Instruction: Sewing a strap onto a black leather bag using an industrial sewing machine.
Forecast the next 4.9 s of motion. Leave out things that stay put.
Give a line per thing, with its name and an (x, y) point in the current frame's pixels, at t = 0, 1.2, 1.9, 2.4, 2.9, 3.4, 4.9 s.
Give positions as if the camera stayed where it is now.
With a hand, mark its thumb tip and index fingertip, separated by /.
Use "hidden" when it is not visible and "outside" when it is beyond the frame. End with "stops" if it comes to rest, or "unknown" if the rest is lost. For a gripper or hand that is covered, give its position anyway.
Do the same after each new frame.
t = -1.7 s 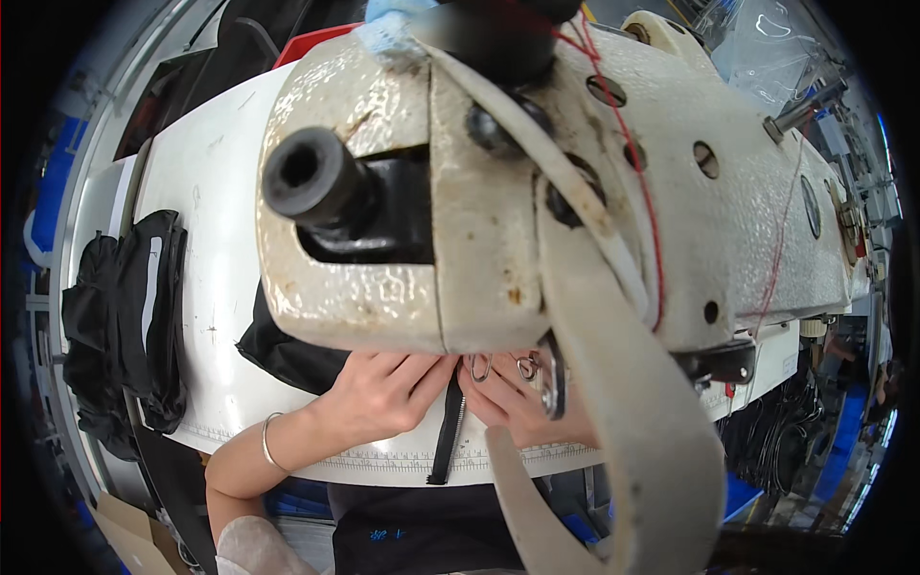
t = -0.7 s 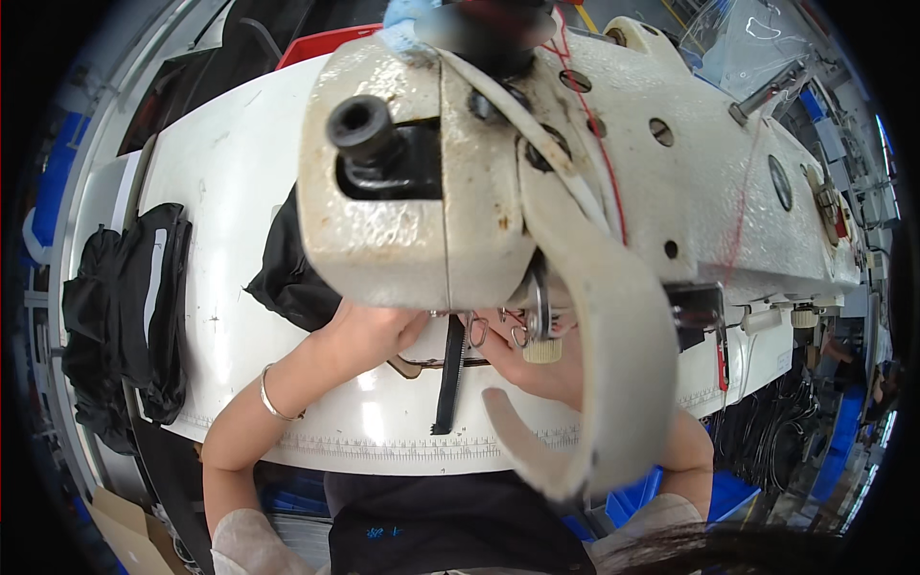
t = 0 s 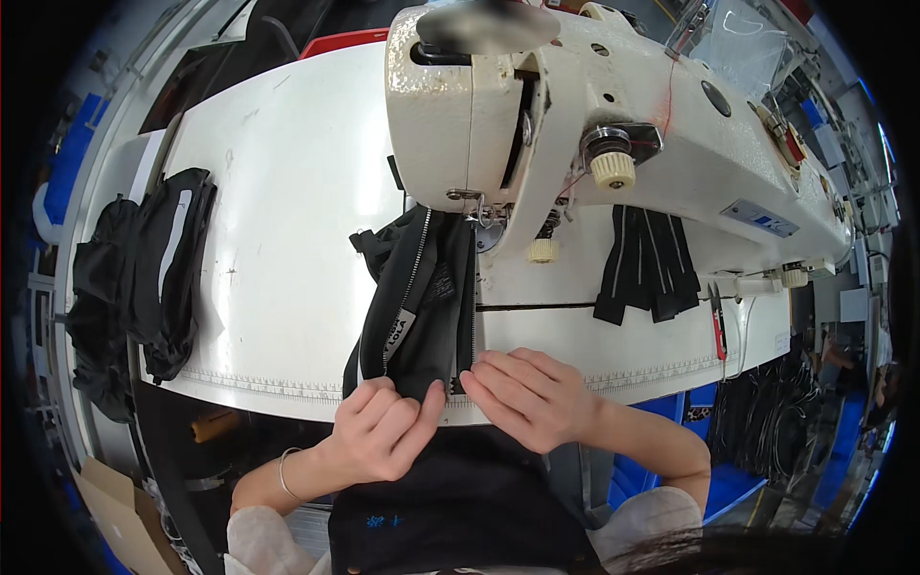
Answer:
black pouch with grey stripe and zipper: (414, 305) (407, 308) (409, 321) (355, 299) hidden hidden (378, 151)
left hand: (415, 414)/(432, 391) (443, 402)/(455, 384) (441, 404)/(457, 382) (438, 312)/(462, 287) (421, 316)/(445, 294) (421, 322)/(447, 302) (439, 250)/(446, 232)
right hand: (491, 399)/(475, 377) (500, 415)/(484, 387) (506, 417)/(488, 394) (490, 325)/(477, 308) (500, 318)/(487, 297) (497, 309)/(484, 283) (504, 279)/(498, 271)

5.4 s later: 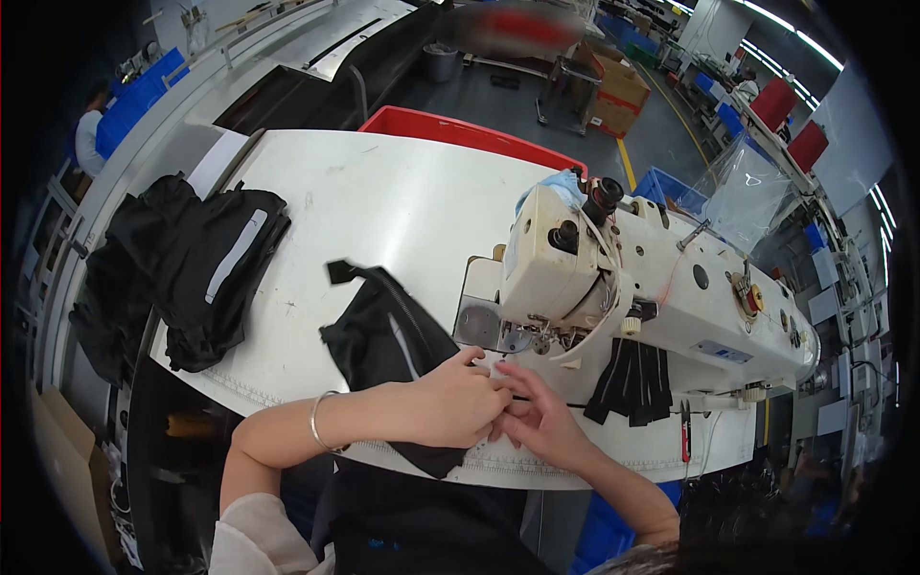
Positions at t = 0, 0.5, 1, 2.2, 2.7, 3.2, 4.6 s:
black pouch with grey stripe and zipper: (395, 352) (482, 455) (441, 474) hidden hidden hidden hidden
left hand: (476, 415)/(481, 398) (405, 428)/(410, 403) (404, 488)/(414, 478) (432, 423)/(441, 421) (203, 306)/(208, 302) (207, 340)/(201, 329) (206, 281)/(206, 269)
right hand: (495, 412)/(489, 392) (558, 425)/(564, 436) (464, 513)/(462, 452) (602, 493)/(620, 489) (613, 472)/(615, 464) (222, 330)/(219, 316) (265, 211)/(253, 212)

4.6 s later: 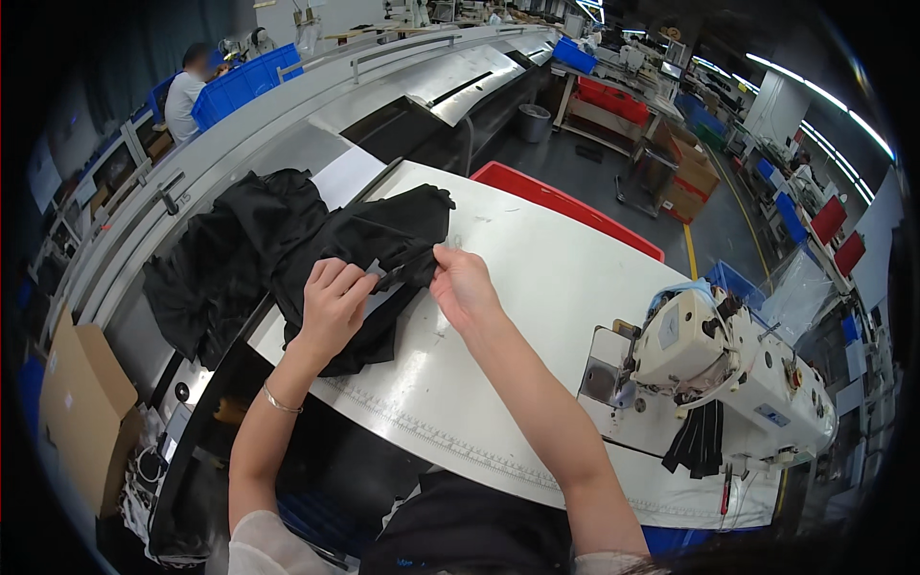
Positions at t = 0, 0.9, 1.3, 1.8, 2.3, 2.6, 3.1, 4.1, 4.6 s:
black pouch with grey stripe: (377, 273) (499, 356) (507, 393) (515, 404) (523, 415) (566, 425) (576, 414) (566, 462) (550, 464)
left hand: (363, 291)/(372, 280) (513, 386)/(539, 355) (519, 354)/(528, 344) (564, 336)/(575, 335) (567, 362)/(579, 358) (595, 377)/(598, 366) (586, 368)/(598, 356) (512, 385)/(519, 381) (489, 391)/(492, 391)
right hand: (437, 244)/(420, 240) (602, 340)/(581, 334) (555, 436)/(547, 410) (521, 442)/(521, 418) (530, 464)/(520, 433) (567, 501)/(554, 469) (571, 486)/(564, 457) (567, 465)/(566, 446) (559, 492)/(586, 467)

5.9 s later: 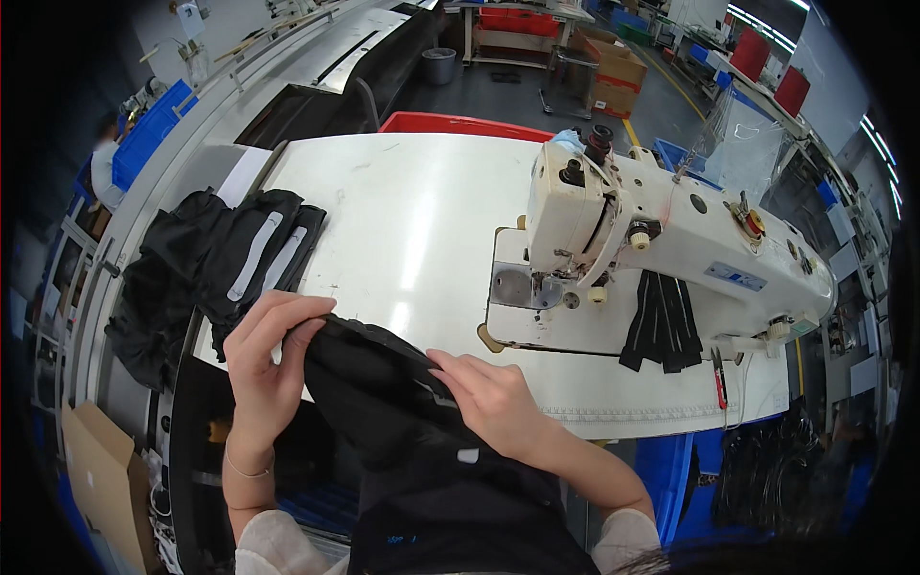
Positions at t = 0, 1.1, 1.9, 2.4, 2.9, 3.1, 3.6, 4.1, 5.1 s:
black pouch with grey stripe: (385, 395) (414, 369) (459, 343) (461, 347) (456, 347) (453, 339) (473, 314) stops
left hand: (315, 316)/(321, 303) (497, 281)/(489, 272) (523, 273)/(527, 259) (505, 281)/(515, 263) (503, 284)/(513, 262) (494, 277)/(507, 254) (516, 384)/(538, 363) (629, 337)/(640, 312) (662, 306)/(667, 284)
right hand: (439, 379)/(431, 350) (479, 398)/(465, 365) (541, 372)/(527, 349) (540, 367)/(527, 345) (542, 371)/(525, 347) (533, 382)/(528, 358) (653, 255)/(654, 247) (660, 255)/(662, 247) (724, 406)/(707, 400)

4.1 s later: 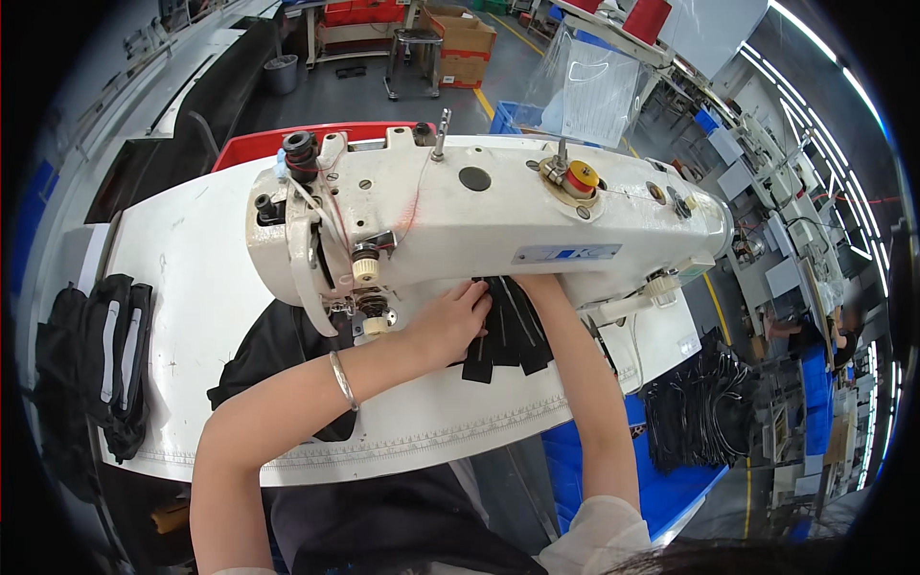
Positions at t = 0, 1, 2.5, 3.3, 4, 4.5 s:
black pouch with grey stripe: (280, 359) (280, 359) (280, 359) (285, 372) (239, 324) (238, 365)
black zipper strip: hidden (595, 452) (356, 522) (419, 456) (380, 417) (378, 419)
left hand: (479, 329)/(485, 298) (510, 285)/(512, 259) (167, 490)/(165, 489) (355, 432)/(355, 395) (312, 378)/(318, 354) (334, 376)/(335, 357)
right hand: (493, 231)/(494, 221) (597, 400)/(573, 395) (610, 439)/(601, 440) (425, 465)/(410, 439) (396, 370)/(396, 359) (402, 377)/(400, 368)

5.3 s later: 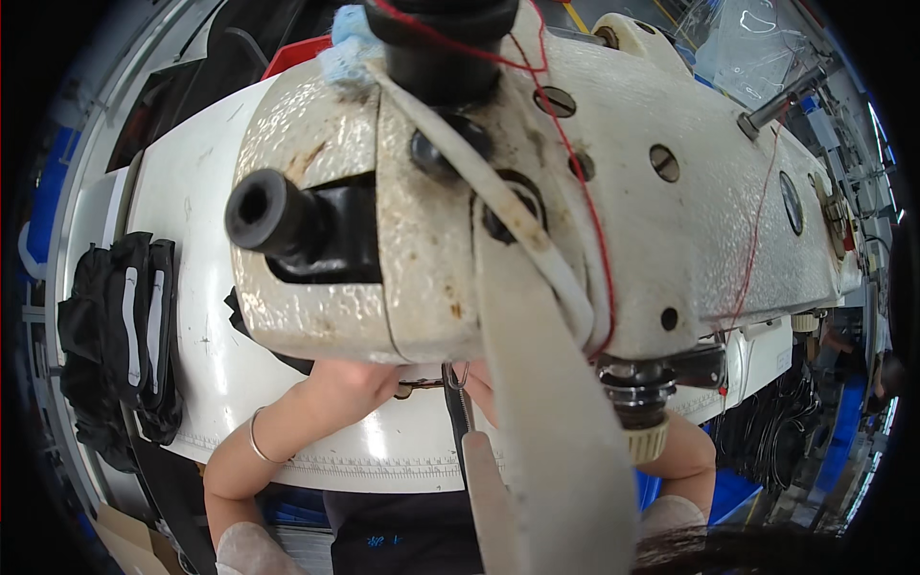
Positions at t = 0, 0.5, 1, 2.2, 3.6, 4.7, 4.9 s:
black pouch with grey stripe: (266, 338) (250, 344) (261, 341) (291, 351) (308, 312) (328, 371) (321, 376)
left hand: (391, 364)/(413, 340) (393, 371)/(424, 342) (396, 377)/(428, 350) (415, 383)/(435, 355) (390, 384)/(395, 363) (412, 410)/(429, 387) (407, 414)/(422, 387)
right hand: (465, 399)/(456, 380) (452, 399)/(445, 364) (461, 406)/(449, 372) (475, 391)/(455, 362) (504, 380)/(485, 364) (487, 416)/(470, 383) (474, 421)/(461, 392)

